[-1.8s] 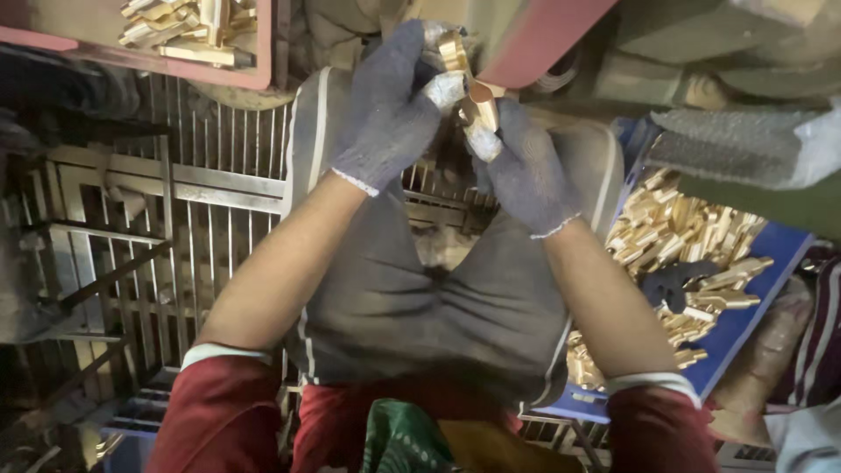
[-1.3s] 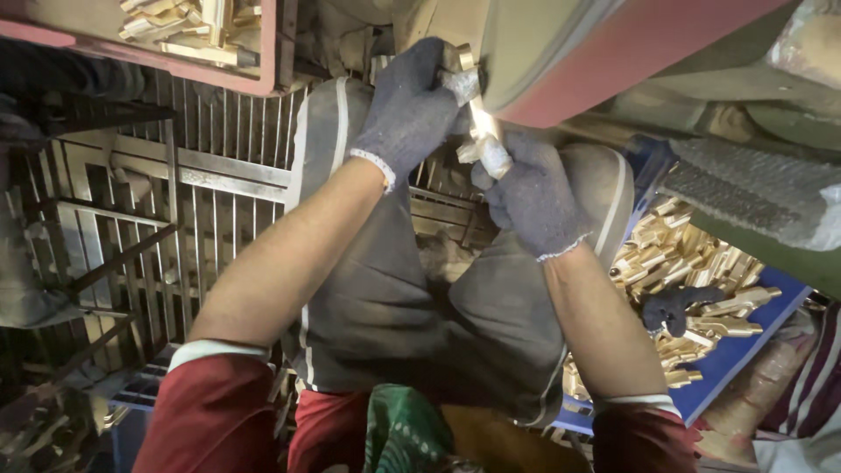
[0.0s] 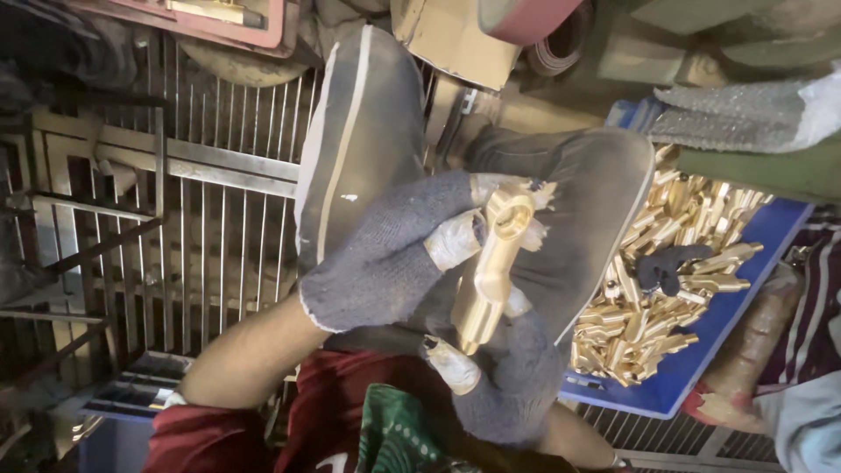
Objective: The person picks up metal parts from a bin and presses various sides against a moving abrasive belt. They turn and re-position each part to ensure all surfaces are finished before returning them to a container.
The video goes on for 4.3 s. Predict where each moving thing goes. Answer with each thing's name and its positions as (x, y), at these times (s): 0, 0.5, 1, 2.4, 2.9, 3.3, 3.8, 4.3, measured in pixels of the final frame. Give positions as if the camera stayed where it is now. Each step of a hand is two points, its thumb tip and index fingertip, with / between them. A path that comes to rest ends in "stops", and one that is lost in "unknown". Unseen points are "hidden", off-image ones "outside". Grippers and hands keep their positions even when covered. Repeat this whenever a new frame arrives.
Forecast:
brass handle part: (491, 269) (492, 261) (550, 101) (509, 43) (511, 27) (525, 20) (524, 25) (535, 19)
left hand: (482, 235)/(519, 193) (453, 235)/(501, 182) (450, 111)/(489, 66) (456, 31)/(465, 41) (461, 16)/(474, 24) (466, 36)/(479, 8) (468, 36)/(481, 14) (475, 40)/(491, 5)
right hand: (441, 342)/(499, 277) (493, 333)/(523, 267) (568, 117)/(601, 81) (543, 25)/(536, 13) (545, 9)/(547, 10) (574, 12)/outside (562, 5)/(556, 12) (579, 10)/(574, 12)

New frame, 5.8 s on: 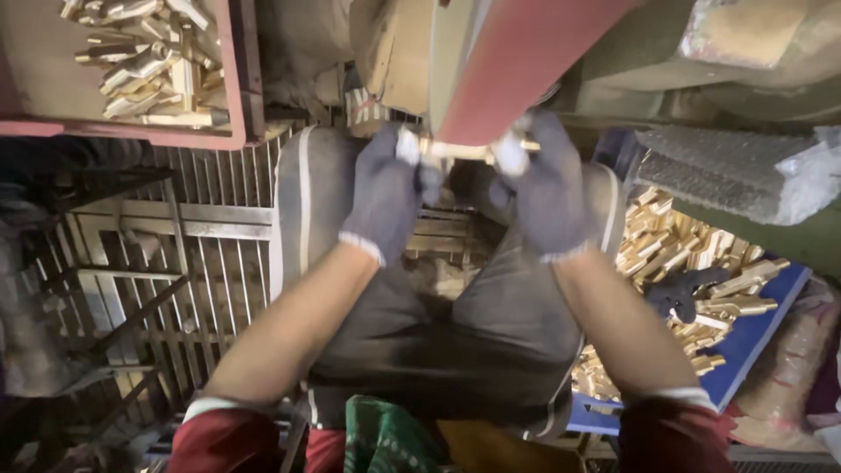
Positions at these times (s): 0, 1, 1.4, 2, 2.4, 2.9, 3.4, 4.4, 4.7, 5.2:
brass handle part: (469, 151) (464, 143) (469, 382) (468, 463) (462, 353) (450, 176) (447, 182) (442, 197) (435, 185) (422, 240)
left hand: (414, 147)/(428, 134) (410, 148)/(427, 129) (444, 334)/(469, 294) (441, 442)/(488, 395) (448, 354)/(483, 325) (442, 162)/(463, 154) (426, 151)/(448, 149) (438, 166)/(452, 171) (428, 146)/(445, 153) (431, 238)/(440, 221)
right hand: (504, 140)/(505, 127) (492, 128)/(486, 115) (452, 442)/(474, 349) outside/(490, 428) (445, 385)/(452, 335) (422, 211)/(415, 191) (424, 164)/(415, 171) (426, 222)/(413, 210) (426, 175)/(410, 179) (407, 283)/(407, 274)

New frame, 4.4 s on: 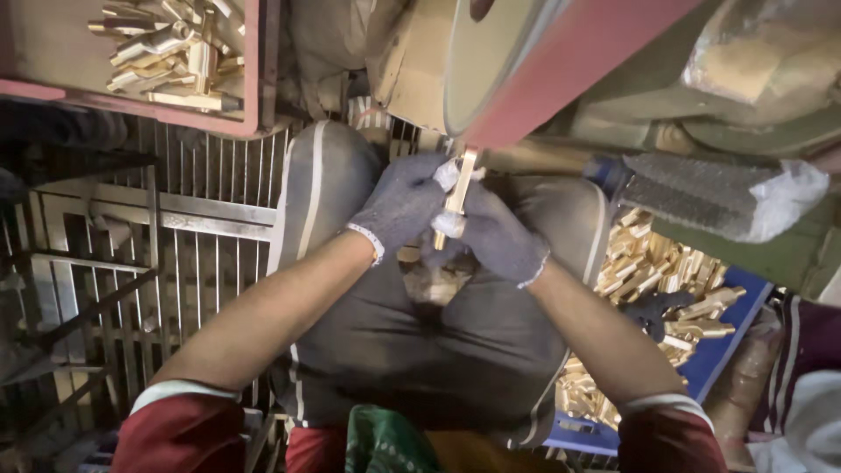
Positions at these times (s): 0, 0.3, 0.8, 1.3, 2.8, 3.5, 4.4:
brass handle part: (457, 197) (450, 185) (439, 234) hidden hidden hidden hidden
brass handle part: hidden hidden hidden hidden hidden (438, 294) (451, 152)
left hand: (455, 168)/(465, 174) (444, 150)/(458, 158) (448, 232)/(455, 218) (184, 43)/(179, 21) (393, 185)/(378, 148) (439, 268)/(467, 253) (445, 128)/(427, 106)
right hand: (442, 218)/(429, 207) (448, 172)/(431, 177) (425, 273)/(421, 266) (411, 266)/(411, 257) (616, 251)/(628, 256) (454, 350)/(467, 326) (455, 183)/(442, 174)

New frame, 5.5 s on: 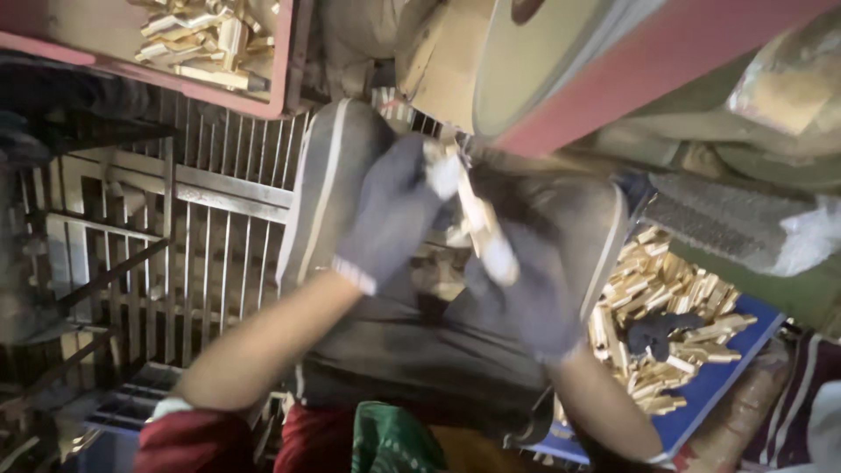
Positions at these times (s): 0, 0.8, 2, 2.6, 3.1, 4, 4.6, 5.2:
brass handle part: (470, 204) (510, 349) (510, 150) (502, 159) (526, 170) (533, 168) (533, 152) (513, 150)
left hand: (456, 157)/(457, 156) (488, 365)/(511, 311) (466, 135)/(476, 140) (464, 148)/(475, 137) (472, 155)/(485, 144) (484, 152)/(502, 145) (471, 150)/(482, 133) (469, 129)/(484, 117)
right hand: (490, 246)/(467, 238) (505, 380)/(536, 328) (543, 147)/(539, 135) (528, 174)/(538, 133) (558, 164)/(564, 146) (561, 176)/(563, 162) (554, 158)/(556, 129) (548, 140)/(539, 126)

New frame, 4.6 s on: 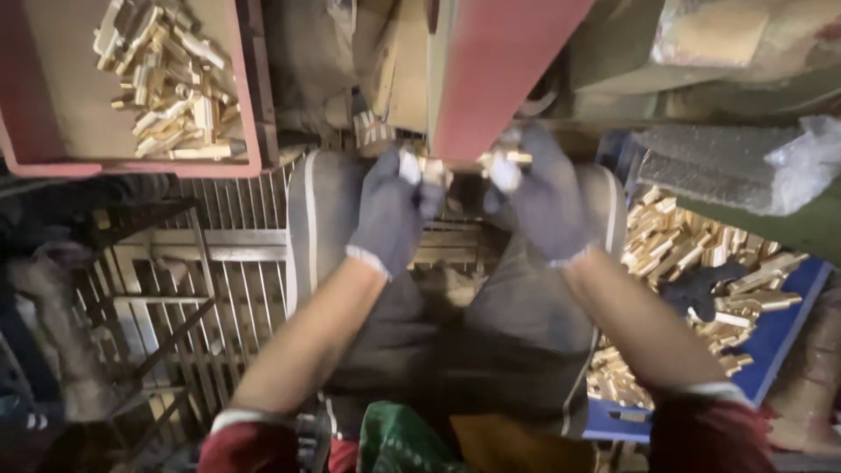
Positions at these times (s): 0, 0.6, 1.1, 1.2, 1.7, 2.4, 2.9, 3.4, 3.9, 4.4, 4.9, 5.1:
brass handle part: (470, 163) (454, 165) (496, 416) (500, 423) (463, 180) (452, 369) (445, 253) (435, 210) (443, 252) (439, 203) (424, 209) (416, 257)
left hand: (417, 174)/(421, 156) (410, 155)/(423, 141) (439, 389)/(487, 353) (429, 401)/(487, 362) (414, 168)/(428, 174) (407, 321)/(451, 298) (437, 244)/(458, 225) (422, 175)/(439, 192) (429, 251)/(436, 234) (430, 183)/(438, 180) (427, 204)/(435, 196) (415, 233)/(427, 227)
right hand: (486, 166)/(484, 138) (479, 150)/(472, 138) (502, 429)/(518, 401) (506, 433)/(510, 423) (490, 178)/(491, 165) (443, 411)/(486, 354) (455, 253)/(428, 241) (420, 211)/(409, 215) (437, 280)/(445, 237) (427, 225)/(415, 217) (412, 210)/(402, 213) (406, 285)/(402, 275)

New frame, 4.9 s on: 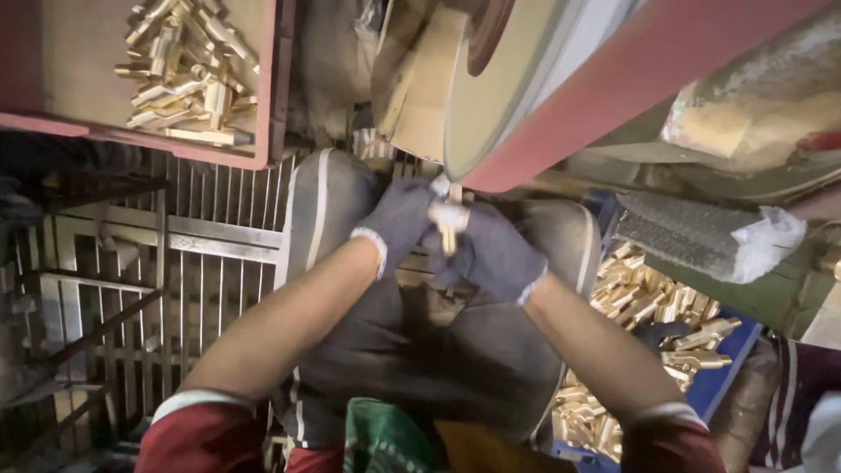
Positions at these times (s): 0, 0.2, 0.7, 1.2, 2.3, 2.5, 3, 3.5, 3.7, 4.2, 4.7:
brass handle part: (449, 218) (438, 266) hidden hidden hidden hidden hidden hidden hidden hidden hidden
brass handle part: hidden hidden hidden hidden (504, 329) (473, 231) (454, 172) (462, 170) (457, 180) (490, 445) (506, 398)
left hand: (450, 213)/(458, 206) (443, 243)/(453, 237) (172, 91)/(177, 78) (241, 154)/(236, 134) (490, 331)/(492, 280) (458, 229)/(462, 188) (446, 136)/(448, 132) (451, 142)/(445, 134) (446, 149)/(449, 144) (475, 458)/(524, 386) (481, 419)/(487, 348)
right hand: (443, 219)/(429, 219) (425, 293)/(419, 281) (525, 340)/(535, 312) (642, 281)/(657, 256) (522, 360)/(529, 319) (494, 258)/(486, 230) (464, 199)/(452, 202) (469, 201)/(455, 189) (472, 207)/(459, 208) outside/(499, 428) (513, 431)/(532, 376)

